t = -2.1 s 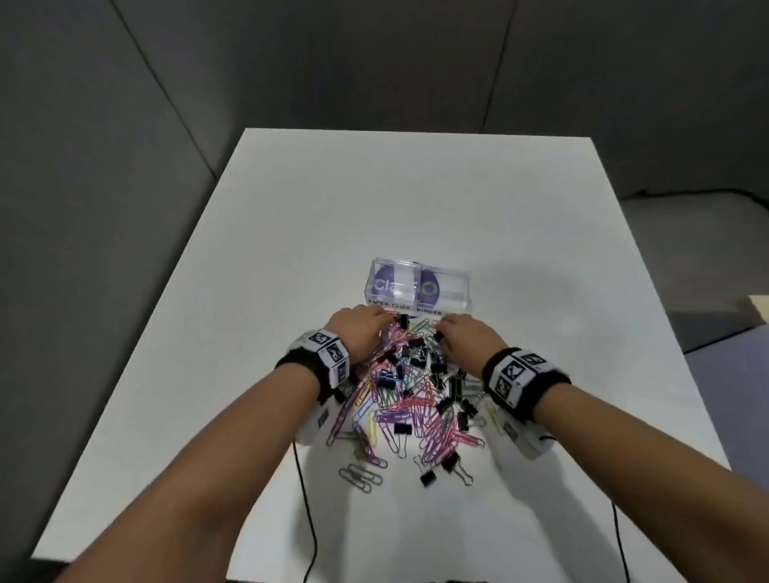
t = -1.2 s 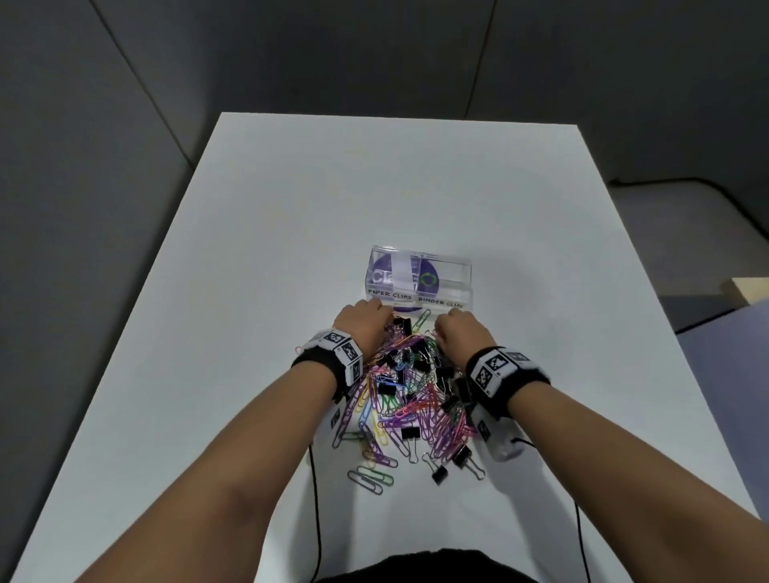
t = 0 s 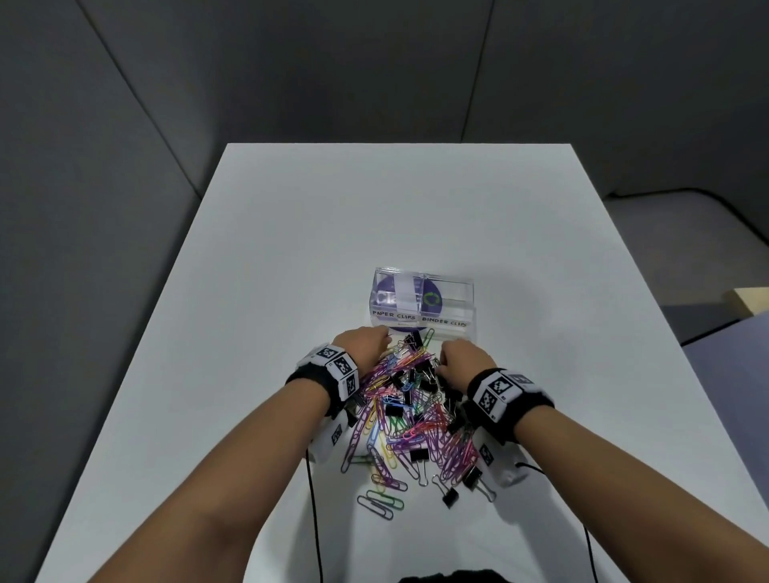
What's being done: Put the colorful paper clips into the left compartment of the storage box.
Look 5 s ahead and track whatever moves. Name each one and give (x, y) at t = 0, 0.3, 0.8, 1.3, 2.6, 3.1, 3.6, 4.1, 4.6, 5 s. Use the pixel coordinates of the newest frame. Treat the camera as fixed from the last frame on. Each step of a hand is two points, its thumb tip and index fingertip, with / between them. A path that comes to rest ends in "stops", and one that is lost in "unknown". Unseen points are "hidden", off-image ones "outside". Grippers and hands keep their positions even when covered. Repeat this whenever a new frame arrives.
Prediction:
bunch of colorful paper clips: hidden hidden hidden hidden (370, 360) (366, 307) (393, 291) (390, 301) stops
left hand: (385, 337)/(379, 339) (394, 350)/(382, 346) (392, 334)/(386, 339) (365, 346)/(375, 344) (374, 370)/(362, 362) (367, 306)/(363, 309) (391, 282)/(396, 274) (346, 339)/(336, 330) (369, 364)/(369, 354) (367, 353)/(359, 348)
right hand: (436, 362)/(446, 366) (443, 363)/(452, 372) (455, 346)/(444, 339) (430, 344)/(444, 351) (432, 360)/(436, 362) (419, 277)/(416, 278) (417, 301)/(413, 306) (440, 348)/(430, 340) (443, 359)/(440, 358) (437, 348)/(434, 346)

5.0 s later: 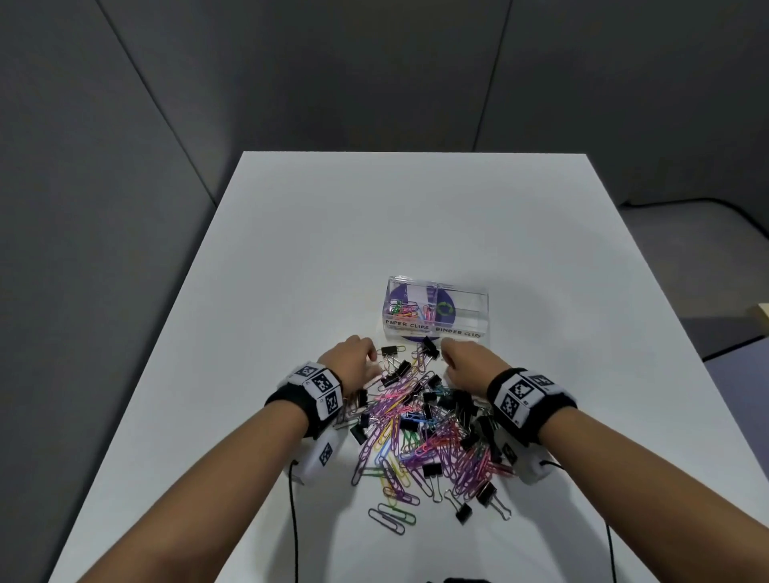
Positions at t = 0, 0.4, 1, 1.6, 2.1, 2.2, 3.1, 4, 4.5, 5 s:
bunch of colorful paper clips: hidden hidden hidden hidden (368, 379) (370, 374) (365, 354) (370, 356) (371, 345) (362, 344)
left hand: (380, 363)/(372, 358) (365, 379)/(359, 378) (368, 394)/(356, 389) (358, 406)/(328, 399) (364, 381)/(364, 378) (365, 372)/(365, 371) (377, 377)/(359, 362) (370, 355)/(360, 359) (369, 344)/(373, 337) (368, 351)/(359, 356)
right hand: (451, 360)/(448, 358) (428, 354)/(423, 344) (443, 363)/(444, 357) (417, 367)/(418, 359) (433, 368)/(432, 369) (435, 368)/(439, 367) (444, 354)/(443, 353) (433, 368)/(435, 368) (428, 346)/(416, 338) (436, 365)/(436, 366)

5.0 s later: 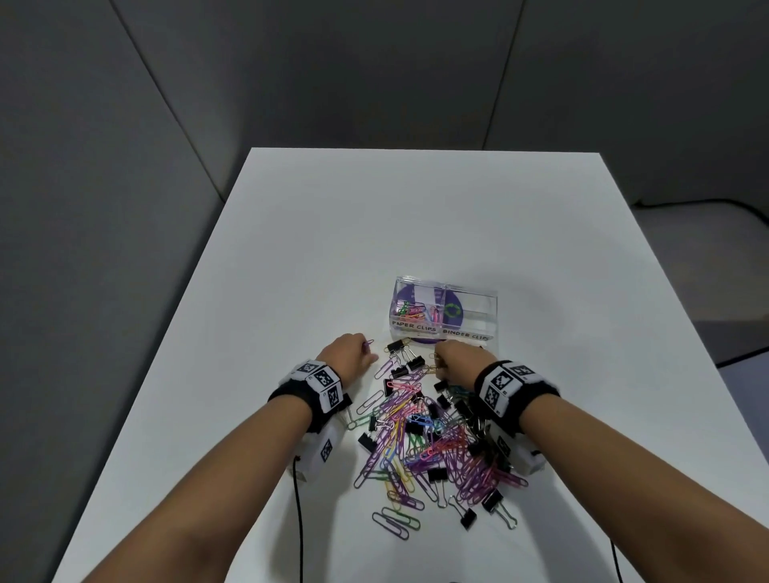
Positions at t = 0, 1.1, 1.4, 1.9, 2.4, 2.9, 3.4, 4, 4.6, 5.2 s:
bunch of colorful paper clips: (368, 344) (409, 294) (416, 310) stops
left hand: (374, 352)/(365, 356) (412, 286)/(415, 280) (399, 336)/(385, 339) (397, 368)/(392, 347) (393, 368)/(383, 359) (399, 350)/(412, 347) (416, 375)/(412, 365) (381, 359)/(389, 350) (393, 371)/(399, 364) (409, 359)/(397, 357)
right hand: (443, 366)/(442, 368) (436, 289)/(434, 289) (453, 349)/(451, 347) (459, 376)/(454, 372) (459, 374)/(456, 375) (469, 349)/(463, 357) (448, 374)/(450, 371) (442, 377)/(445, 374) (423, 379)/(429, 372) (446, 361)/(453, 368)

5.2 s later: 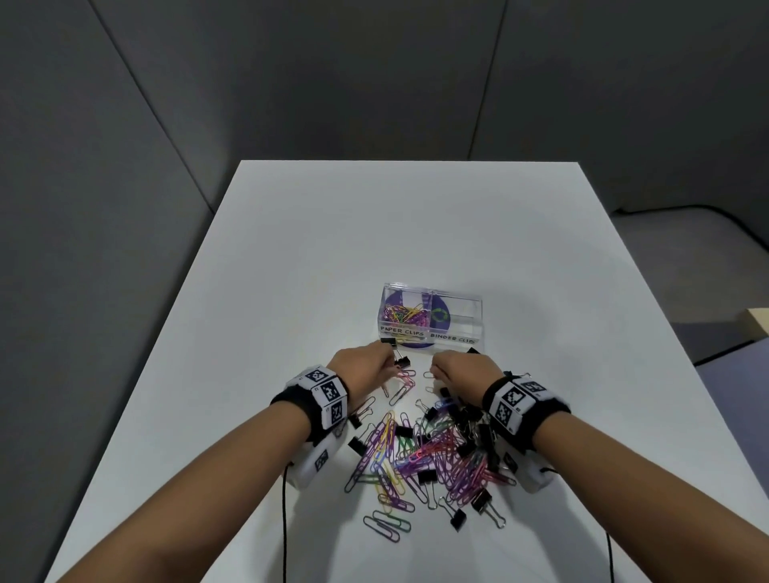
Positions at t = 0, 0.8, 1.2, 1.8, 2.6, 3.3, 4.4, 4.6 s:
bunch of colorful paper clips: (386, 387) (385, 381) (387, 384) (406, 381) (408, 355) (388, 311) (402, 315) (402, 315)
left hand: (397, 363)/(386, 361) (384, 370)/(383, 370) (384, 387)/(375, 383) (392, 370)/(402, 362) (405, 350)/(397, 347) (381, 303)/(381, 307) (374, 348)/(390, 332) (387, 345)/(389, 340)
right hand: (433, 364)/(441, 371) (423, 359)/(440, 371) (434, 359)/(441, 367) (431, 394)/(443, 386) (417, 324)/(423, 335) (418, 300)/(408, 302) (422, 373)/(418, 369) (429, 397)/(430, 382)

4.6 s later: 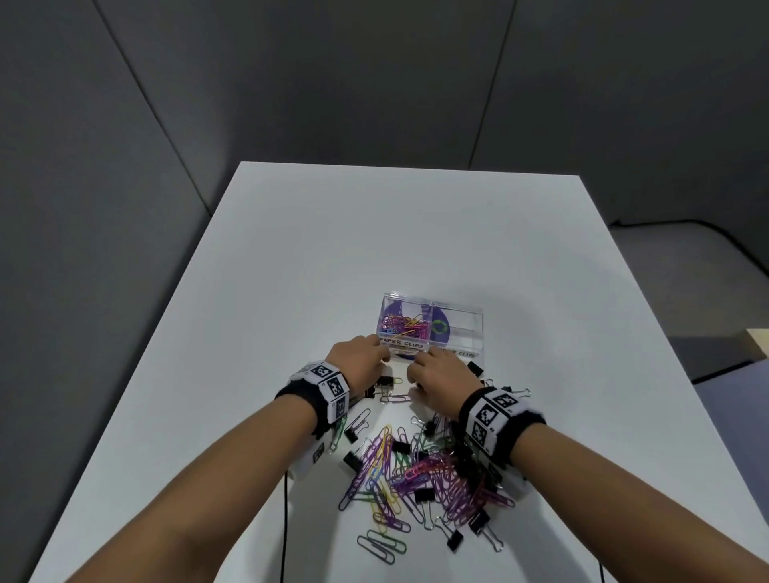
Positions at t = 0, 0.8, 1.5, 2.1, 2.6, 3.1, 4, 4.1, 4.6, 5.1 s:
bunch of colorful paper clips: hidden hidden hidden (391, 393) (413, 396) (409, 388) (405, 393) (404, 394) (402, 397) (413, 381)
black binder clip: hidden hidden (327, 422) (327, 422) (380, 416) (374, 413) (390, 421) stops
left hand: (385, 357)/(387, 352) (388, 390)/(389, 379) (358, 356)/(354, 340) (315, 419)/(317, 413) (359, 400)/(363, 407) (368, 406)/(380, 388) (358, 393)/(366, 383) (360, 393)/(363, 386) (383, 400)/(375, 394) (374, 380)/(378, 377)
right hand: (427, 411)/(429, 396) (423, 395)/(423, 395) (419, 373)/(418, 373) (405, 392)/(402, 391) (428, 400)/(423, 397) (413, 391)/(412, 386) (410, 377)/(402, 370) (397, 381)/(380, 368) (412, 395)/(413, 389) (412, 386)/(405, 382)

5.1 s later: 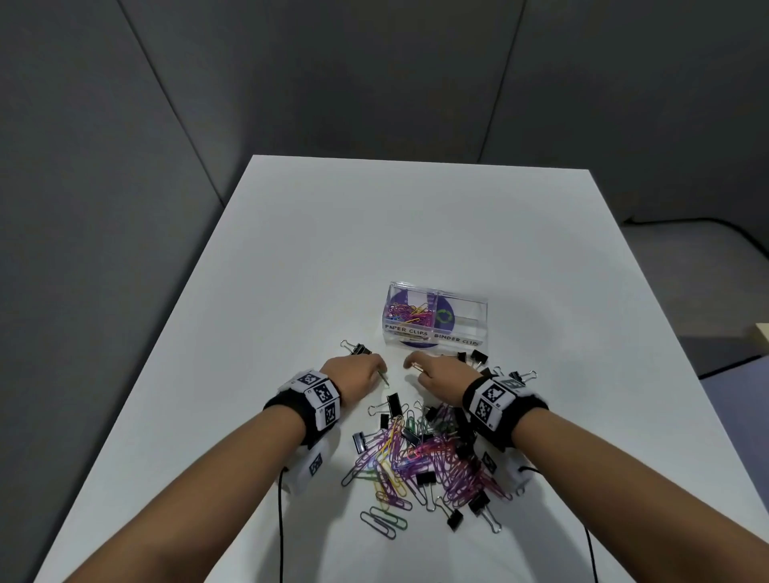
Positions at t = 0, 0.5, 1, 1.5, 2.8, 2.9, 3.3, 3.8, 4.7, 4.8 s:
bunch of colorful paper clips: (384, 377) (373, 381) (379, 383) (384, 385) (394, 427) (395, 429) (393, 386) (390, 334) (414, 315) (413, 315)
bunch of colorful paper clips: (417, 367) (391, 391) (424, 364) (443, 399) (443, 406) (444, 406) (443, 410) (426, 313) (421, 320) (421, 320)
black binder clip: (394, 405) (395, 402) (422, 378) stops
left hand: (379, 365)/(383, 362) (371, 363)/(353, 377) (371, 370)/(367, 372) (373, 384)/(380, 380) (382, 434)/(396, 421) (387, 430)/(391, 421) (405, 393)/(391, 390) (388, 335)/(385, 332) (400, 310)/(399, 312) (374, 334)/(375, 336)
right hand: (416, 370)/(409, 367) (386, 415)/(396, 387) (412, 363)/(425, 362) (444, 410)/(439, 393) (440, 425)/(453, 404) (440, 423)/(451, 404) (449, 409)/(455, 401) (428, 313)/(431, 309) (490, 335)/(481, 328) (501, 338)/(493, 326)

